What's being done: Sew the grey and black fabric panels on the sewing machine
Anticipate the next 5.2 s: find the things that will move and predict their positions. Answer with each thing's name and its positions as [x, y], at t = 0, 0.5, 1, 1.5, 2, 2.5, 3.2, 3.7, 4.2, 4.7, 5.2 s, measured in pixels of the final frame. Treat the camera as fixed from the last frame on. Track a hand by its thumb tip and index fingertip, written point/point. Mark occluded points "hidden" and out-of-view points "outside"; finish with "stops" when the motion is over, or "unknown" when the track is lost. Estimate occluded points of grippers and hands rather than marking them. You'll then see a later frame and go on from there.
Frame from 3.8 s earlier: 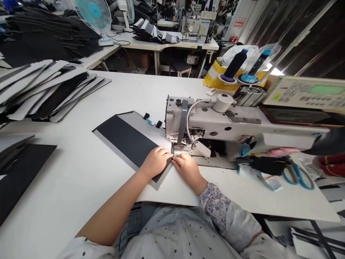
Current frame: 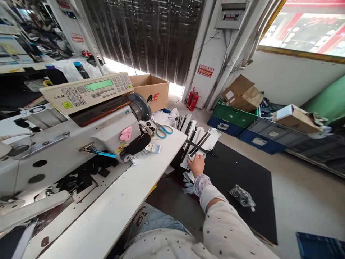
light grey strip with black edge: [197, 153] [157, 178] hidden outside outside outside outside outside outside outside outside

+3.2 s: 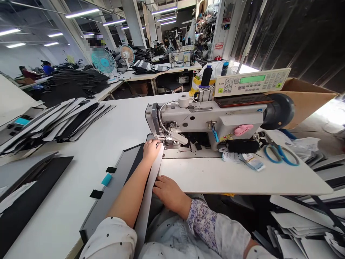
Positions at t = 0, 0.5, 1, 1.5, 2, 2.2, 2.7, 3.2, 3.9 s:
grey and black panel with tabs and teal label: [118, 189] [122, 187] [128, 176] [133, 162] [137, 151] [138, 146] [141, 137] [142, 129] [141, 124]
light grey strip with black edge: [149, 191] [149, 196] [151, 191] [154, 183] [157, 163] [159, 147] [160, 146] [159, 143] hidden
left hand: [160, 144]/[160, 142] [157, 152]/[164, 148] [156, 152]/[162, 150] [160, 155]/[162, 149] [159, 156]/[163, 151] [159, 155]/[162, 150] [156, 161]/[161, 156] [158, 151]/[162, 149] [156, 149]/[161, 144]
right hand: [153, 194]/[155, 194] [159, 188]/[159, 189] [162, 175]/[161, 179] [163, 172]/[160, 175] [162, 184]/[160, 183] [161, 187]/[157, 183] [164, 167]/[159, 166] [163, 155]/[159, 153] [168, 157]/[162, 155]

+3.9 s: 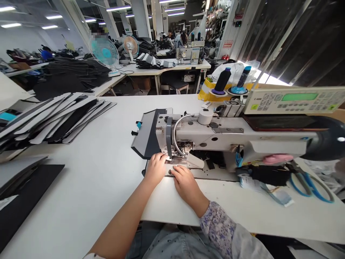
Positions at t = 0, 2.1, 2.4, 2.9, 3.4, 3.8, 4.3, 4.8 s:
grey panel with cut corners: hidden [67, 196] [136, 164] [143, 157] [142, 167] [142, 166] [145, 154] [148, 137]
left hand: [162, 163]/[168, 157] [98, 185]/[102, 183] [157, 172]/[161, 168] [155, 202]/[156, 189] [154, 220]/[157, 218] [156, 212]/[155, 215] [158, 194]/[164, 191] [163, 163]/[167, 163]
right hand: [177, 177]/[170, 172] [176, 195]/[169, 183] [168, 195]/[157, 190] [170, 193]/[165, 188] [170, 222]/[168, 219] [169, 210]/[171, 216] [173, 198]/[169, 194] [172, 167]/[170, 164]

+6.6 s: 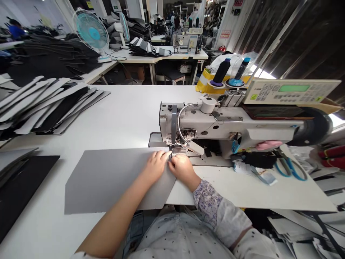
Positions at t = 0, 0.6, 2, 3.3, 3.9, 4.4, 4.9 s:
grey panel with cut corners: [119, 178] [121, 171] [115, 190] [126, 190] [121, 184] [122, 178] [124, 164]
black rectangular panel: hidden hidden [117, 167] [132, 169] [122, 164] [121, 160] [124, 148]
left hand: [165, 163]/[169, 157] [164, 157]/[170, 151] [136, 179]/[150, 171] [77, 170]/[75, 174] [159, 163]/[160, 152] [164, 158]/[168, 150] [162, 155]/[170, 153]
right hand: [169, 162]/[173, 166] [169, 158]/[171, 163] [170, 159]/[174, 165] [147, 201]/[141, 200] [155, 187]/[151, 186] [172, 157]/[169, 155] [173, 156]/[170, 156]

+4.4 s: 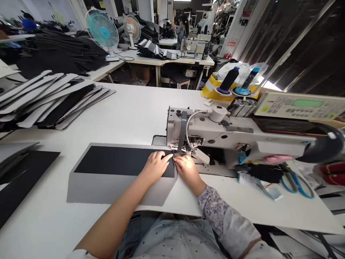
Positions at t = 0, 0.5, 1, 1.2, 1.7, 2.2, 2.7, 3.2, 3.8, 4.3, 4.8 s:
grey panel with cut corners: [123, 180] [126, 166] [129, 153] [129, 153] [121, 181] [119, 198] [120, 195] [126, 175] [126, 169] [146, 214] [150, 198]
black rectangular panel: [124, 161] [127, 149] [131, 139] [131, 139] [121, 160] [117, 177] [118, 174] [123, 158] [125, 154] [126, 191] [133, 177]
left hand: [167, 162]/[172, 155] [165, 159]/[173, 158] [165, 148]/[168, 149] [166, 155]/[170, 153] [166, 162]/[165, 160] [169, 161]/[172, 155] [168, 167]/[175, 162] [161, 156]/[172, 156] [163, 150]/[167, 149] [162, 165]/[169, 158] [164, 154]/[167, 151]
right hand: [176, 162]/[172, 160] [176, 161]/[173, 160] [175, 158]/[173, 154] [176, 159]/[173, 154] [173, 156]/[176, 157] [172, 162]/[171, 158] [177, 168]/[175, 166] [194, 159]/[193, 158] [193, 160]/[192, 158] [193, 161]/[192, 157] [196, 159]/[193, 155]

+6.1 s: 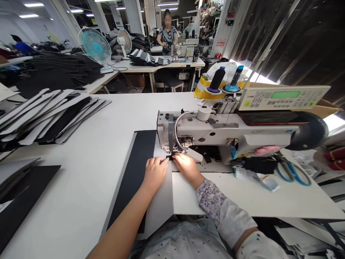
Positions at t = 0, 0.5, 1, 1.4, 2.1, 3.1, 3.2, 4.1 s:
grey panel with cut corners: [148, 194] [149, 192] [150, 192] [150, 191] [151, 190] [150, 181] [151, 179] [154, 173]
black rectangular panel: [133, 176] [131, 179] [133, 177] [133, 176] [134, 175] [134, 168] [135, 165] [139, 162]
left hand: [166, 165]/[168, 159] [163, 165]/[166, 159] [163, 161]/[166, 161] [163, 161]/[166, 159] [166, 161]/[168, 157] [164, 154]/[165, 155] [164, 153]/[164, 155] [172, 168]/[173, 163]

